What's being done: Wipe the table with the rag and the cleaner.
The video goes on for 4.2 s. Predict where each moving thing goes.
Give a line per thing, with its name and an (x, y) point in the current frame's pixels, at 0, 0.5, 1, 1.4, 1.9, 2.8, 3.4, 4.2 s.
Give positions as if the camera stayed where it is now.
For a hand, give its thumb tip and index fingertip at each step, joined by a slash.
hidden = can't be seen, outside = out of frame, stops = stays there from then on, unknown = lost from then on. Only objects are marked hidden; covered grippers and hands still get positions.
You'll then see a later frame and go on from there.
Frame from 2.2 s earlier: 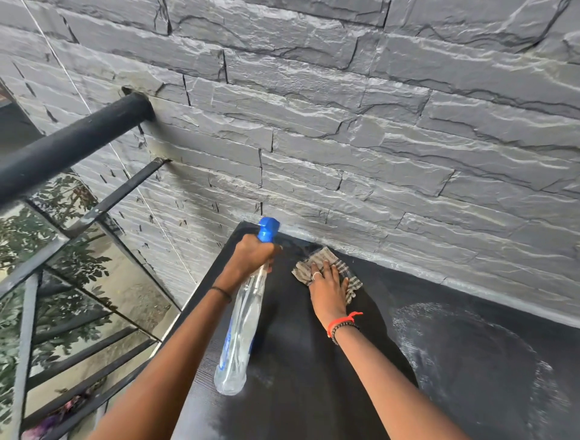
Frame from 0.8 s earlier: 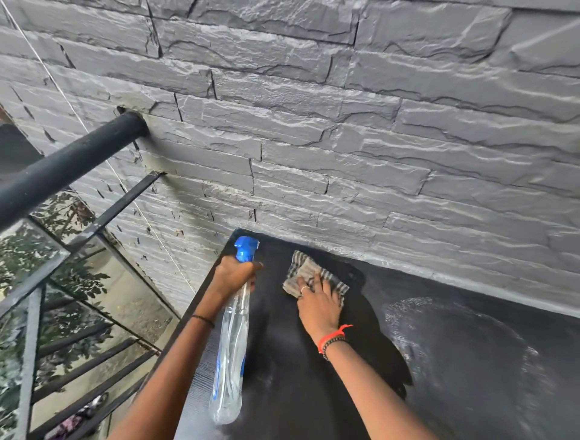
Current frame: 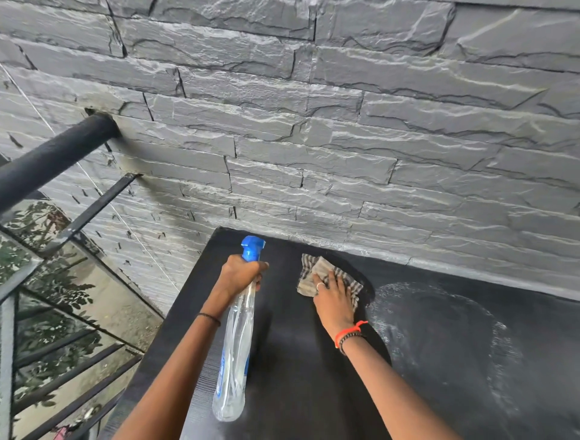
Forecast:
clear spray bottle with blue nozzle: (239, 328) (277, 341) (329, 351) (331, 350) (304, 341) (338, 384) outside outside
checkered rag: (329, 280) (418, 301) (422, 306) (409, 303) (405, 282) (452, 318) (456, 335) (390, 380)
left hand: (264, 267)/(258, 271) (310, 282)/(304, 285) (363, 292)/(357, 298) (365, 291)/(358, 294) (340, 282)/(330, 286) (377, 319)/(365, 320) (403, 386)/(396, 390) (355, 375)/(346, 378)
right hand: (321, 291)/(316, 272) (407, 311)/(406, 291) (412, 317)/(409, 296) (402, 313)/(396, 291) (402, 291)/(394, 280) (445, 327)/(438, 305) (451, 348)/(440, 323) (389, 400)/(374, 366)

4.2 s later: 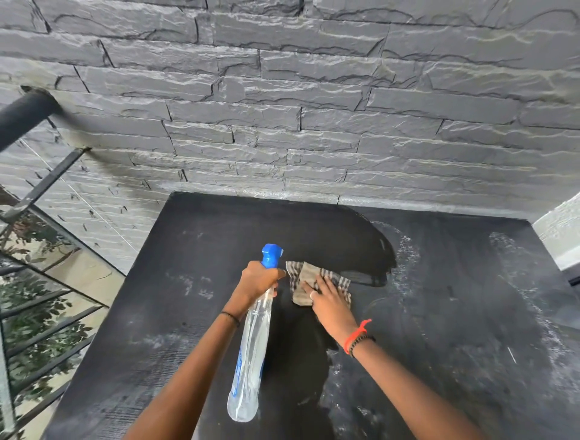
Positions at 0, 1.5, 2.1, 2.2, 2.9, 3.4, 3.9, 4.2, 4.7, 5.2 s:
clear spray bottle with blue nozzle: (256, 334) (262, 368) outside outside outside outside outside outside outside outside
checkered rag: (317, 284) (353, 299) (357, 299) (358, 298) (354, 369) (332, 365) (384, 363) (384, 361) (350, 374) (329, 432)
left hand: (281, 275)/(273, 277) (291, 303)/(281, 305) (321, 366)/(313, 370) (324, 373)/(315, 378) (303, 380)/(293, 385) (297, 396)/(288, 402) (312, 436)/(301, 438) outside outside outside
right hand: (317, 298)/(305, 277) (361, 315)/(342, 295) (361, 310)/(347, 289) (362, 311)/(347, 289) (368, 419)/(345, 379) (341, 386)/(317, 357) (386, 377)/(370, 348) (386, 378)/(368, 348) (356, 396)/(334, 367) outside/(314, 426)

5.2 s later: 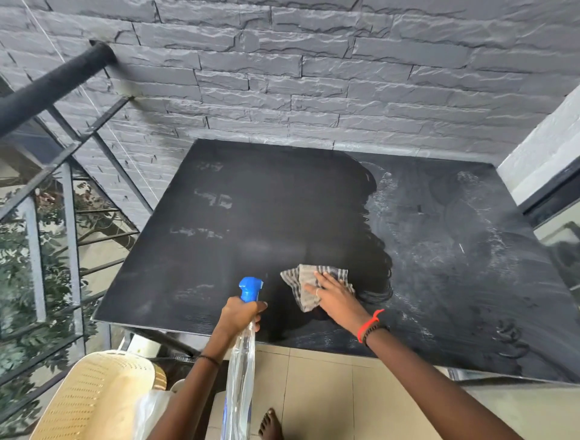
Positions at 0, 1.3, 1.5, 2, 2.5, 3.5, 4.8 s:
clear spray bottle with blue nozzle: (241, 367) (270, 383) (287, 398) (286, 426) (246, 423) (241, 419) (362, 391)
checkered rag: (316, 285) (359, 289) (360, 281) (353, 286) (334, 329) (277, 320) (450, 339)
left hand: (263, 308)/(257, 311) (297, 322)/(289, 327) (315, 337)/(309, 345) (314, 360)/(306, 366) (264, 351)/(259, 353) (257, 342)/(253, 347) (394, 333)/(387, 332)
right hand: (324, 297)/(306, 283) (365, 302)/(347, 284) (366, 292)/(349, 273) (357, 300)/(338, 280) (344, 345)/(320, 329) (270, 334)/(258, 326) (465, 362)/(434, 327)

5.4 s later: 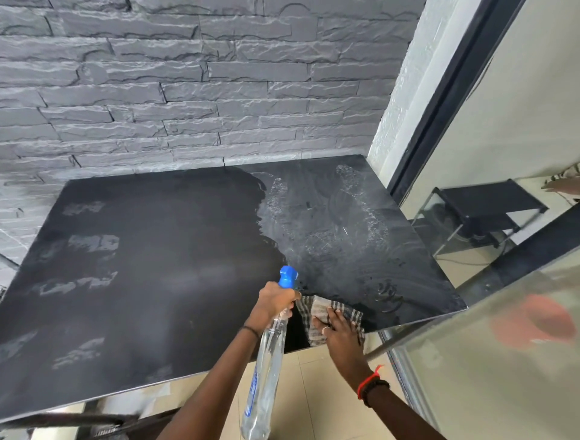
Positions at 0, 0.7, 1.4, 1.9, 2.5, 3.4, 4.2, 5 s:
clear spray bottle with blue nozzle: (268, 356) (244, 319) (251, 310) (269, 291) (258, 269) (239, 256) (256, 242) (263, 225)
checkered rag: (331, 319) (331, 297) (335, 278) (334, 275) (293, 266) (275, 248) (304, 226) (305, 226)
left hand: (298, 296)/(292, 298) (269, 265)/(261, 266) (277, 260)/(271, 261) (290, 246)/(284, 246) (277, 224)/(272, 229) (253, 211)/(246, 216) (267, 204)/(263, 204) (273, 193)/(270, 193)
right hand: (341, 368)/(317, 335) (327, 321)/(314, 300) (332, 287)/(323, 270) (333, 283)/(322, 269) (288, 297)/(283, 288) (275, 284)/(269, 270) (302, 232)/(293, 222) (301, 230)/(294, 226)

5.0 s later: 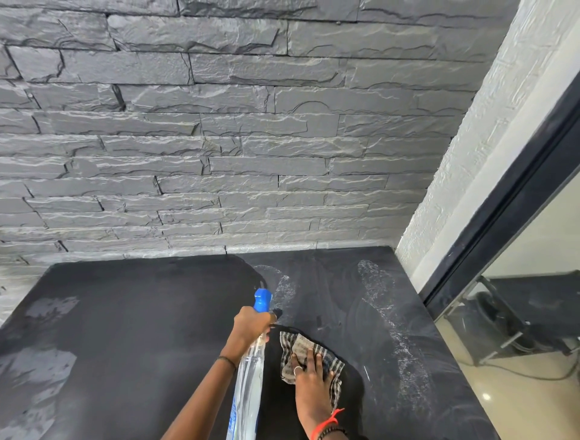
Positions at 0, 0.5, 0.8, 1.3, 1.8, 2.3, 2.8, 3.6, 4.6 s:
clear spray bottle with blue nozzle: (250, 374) (229, 371) (216, 374) (211, 369) (213, 363) (242, 334) (246, 321) (206, 314) (189, 312)
checkered rag: (311, 363) (277, 342) (305, 311) (265, 321) (289, 328) (301, 300) (299, 303) (293, 282) (245, 273)
left hand: (270, 321)/(265, 324) (250, 313)/(243, 318) (237, 314)/(228, 317) (229, 308)/(222, 313) (232, 306)/(224, 309) (259, 285)/(257, 287) (264, 272)/(260, 277) (226, 265)/(218, 270) (209, 262)/(202, 267)
right hand: (304, 371)/(296, 357) (268, 384)/(261, 372) (299, 321)/(292, 313) (262, 332)/(254, 323) (286, 342)/(276, 339) (296, 306)/(288, 296) (293, 313)/(285, 300) (288, 290)/(281, 281) (237, 280)/(227, 267)

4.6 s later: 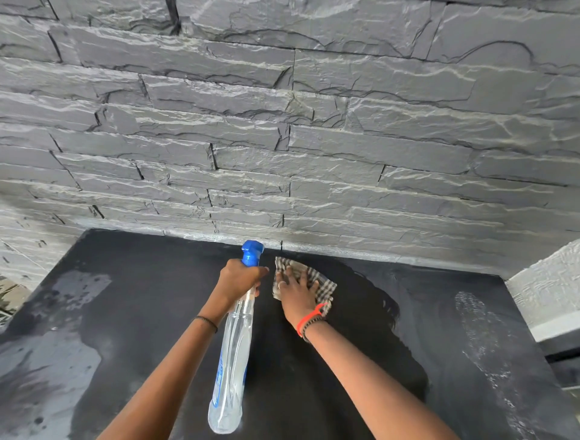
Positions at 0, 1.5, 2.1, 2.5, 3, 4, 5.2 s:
clear spray bottle with blue nozzle: (236, 337) (371, 381) (396, 367) (366, 351) (347, 340) (350, 347) (445, 356)
checkered rag: (304, 283) (438, 358) (440, 364) (414, 316) (429, 319) (415, 289) (470, 358)
left hand: (267, 271)/(258, 277) (406, 317)/(399, 319) (431, 306)/(427, 310) (397, 291)/(391, 293) (376, 280)/(369, 283) (379, 284)/(372, 288) (495, 306)/(488, 307)
right hand: (293, 291)/(282, 270) (429, 370)/(410, 338) (428, 373)/(412, 338) (399, 320)/(386, 300) (415, 322)/(403, 298) (403, 291)/(392, 280) (443, 353)/(432, 335)

